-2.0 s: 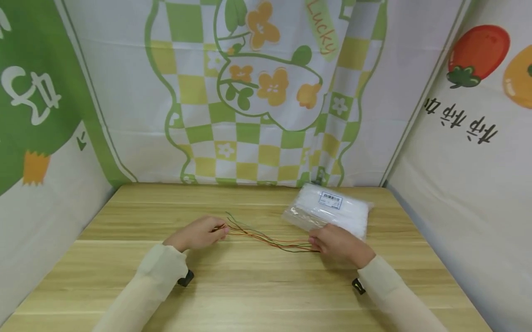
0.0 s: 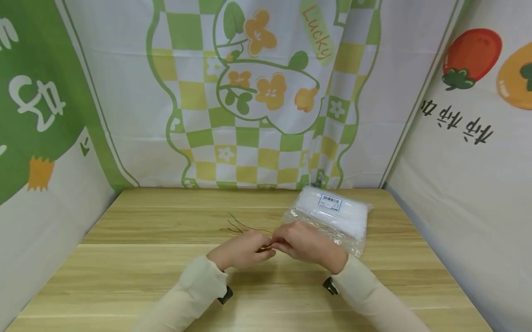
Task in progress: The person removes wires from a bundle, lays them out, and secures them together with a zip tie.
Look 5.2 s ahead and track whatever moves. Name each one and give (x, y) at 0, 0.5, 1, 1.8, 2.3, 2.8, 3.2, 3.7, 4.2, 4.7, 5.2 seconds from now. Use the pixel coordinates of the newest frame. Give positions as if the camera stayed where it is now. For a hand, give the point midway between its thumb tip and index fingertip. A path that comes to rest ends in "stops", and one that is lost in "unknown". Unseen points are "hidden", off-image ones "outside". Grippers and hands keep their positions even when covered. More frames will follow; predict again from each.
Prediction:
yellow wire: (271, 246) (272, 244) (273, 242) stops
left hand: (265, 252) (256, 251) (251, 251) (244, 242) (232, 242) (224, 235) (221, 240) (224, 243) (222, 241) (220, 246) (224, 243)
right hand: (266, 245) (276, 242) (280, 243) (286, 240) (299, 235) (299, 233) (303, 236) (302, 243) (306, 241) (309, 238) (310, 238)

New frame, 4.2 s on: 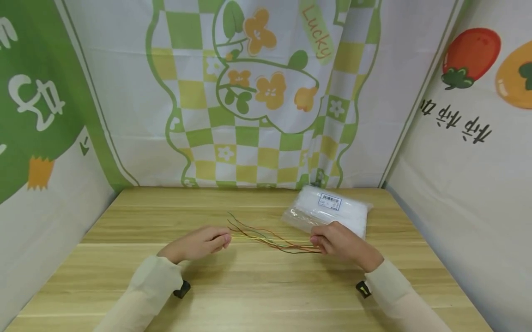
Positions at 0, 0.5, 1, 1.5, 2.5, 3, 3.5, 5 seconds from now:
left hand: (222, 240) (219, 245) (224, 243) (222, 239) (215, 247) (210, 247) (219, 248) (246, 249)
right hand: (306, 241) (309, 237) (310, 237) (310, 238) (313, 239) (315, 240) (314, 244) (285, 246)

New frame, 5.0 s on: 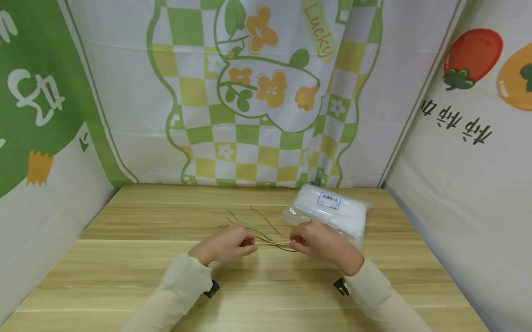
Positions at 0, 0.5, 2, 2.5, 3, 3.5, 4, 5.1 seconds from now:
green wire: hidden hidden (274, 240) (271, 240) (272, 238) (275, 232) (273, 231) (273, 226)
left hand: (245, 247) (256, 252) (254, 251) (254, 247) (246, 244) (240, 240) (227, 233) (223, 231)
right hand: (284, 244) (266, 247) (277, 237) (274, 241) (282, 237) (297, 228) (301, 229) (309, 228)

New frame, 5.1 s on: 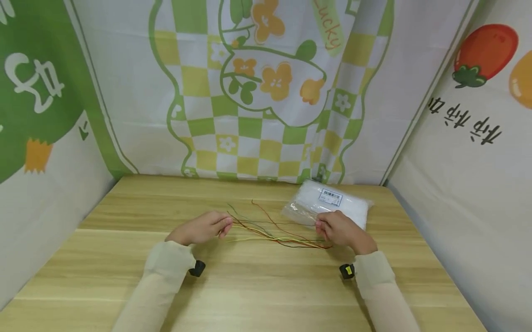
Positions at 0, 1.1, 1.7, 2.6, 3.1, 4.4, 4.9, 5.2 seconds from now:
green wire: (274, 222) (273, 230) (271, 231) (271, 233) hidden hidden hidden hidden
left hand: (223, 226) (219, 233) (216, 233) (213, 234) (230, 241) (259, 249) (257, 246) (254, 247)
right hand: (310, 225) (315, 231) (308, 235) (311, 234) (300, 235) (261, 243) (275, 242) (266, 245)

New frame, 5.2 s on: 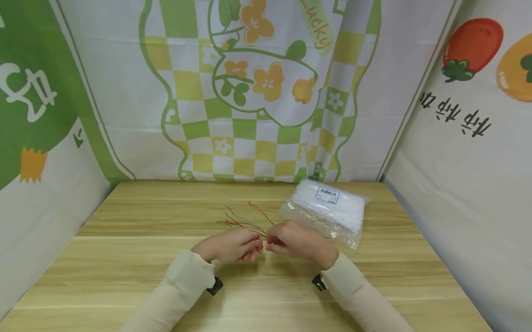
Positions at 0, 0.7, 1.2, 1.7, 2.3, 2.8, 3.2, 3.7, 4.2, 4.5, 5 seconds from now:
left hand: (252, 247) (234, 230) (228, 227) (216, 236) (206, 232) (210, 233) (222, 231) (224, 232) (227, 233) (224, 229) (248, 227)
right hand: (263, 244) (287, 237) (293, 236) (295, 234) (299, 238) (302, 238) (299, 237) (298, 237) (298, 238) (300, 237) (306, 233)

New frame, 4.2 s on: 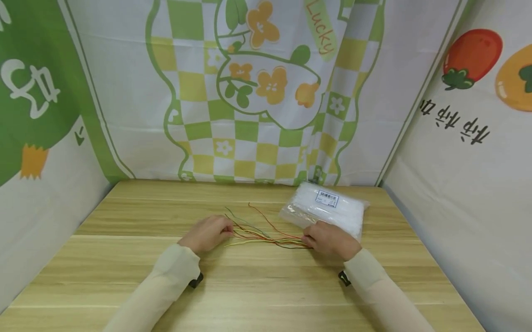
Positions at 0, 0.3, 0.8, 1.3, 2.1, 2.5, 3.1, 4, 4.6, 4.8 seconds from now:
left hand: (227, 234) (224, 230) (249, 229) (261, 234) (250, 237) stops
right hand: (299, 240) (300, 239) (306, 236) (306, 221) (301, 219) (300, 218) (302, 210) stops

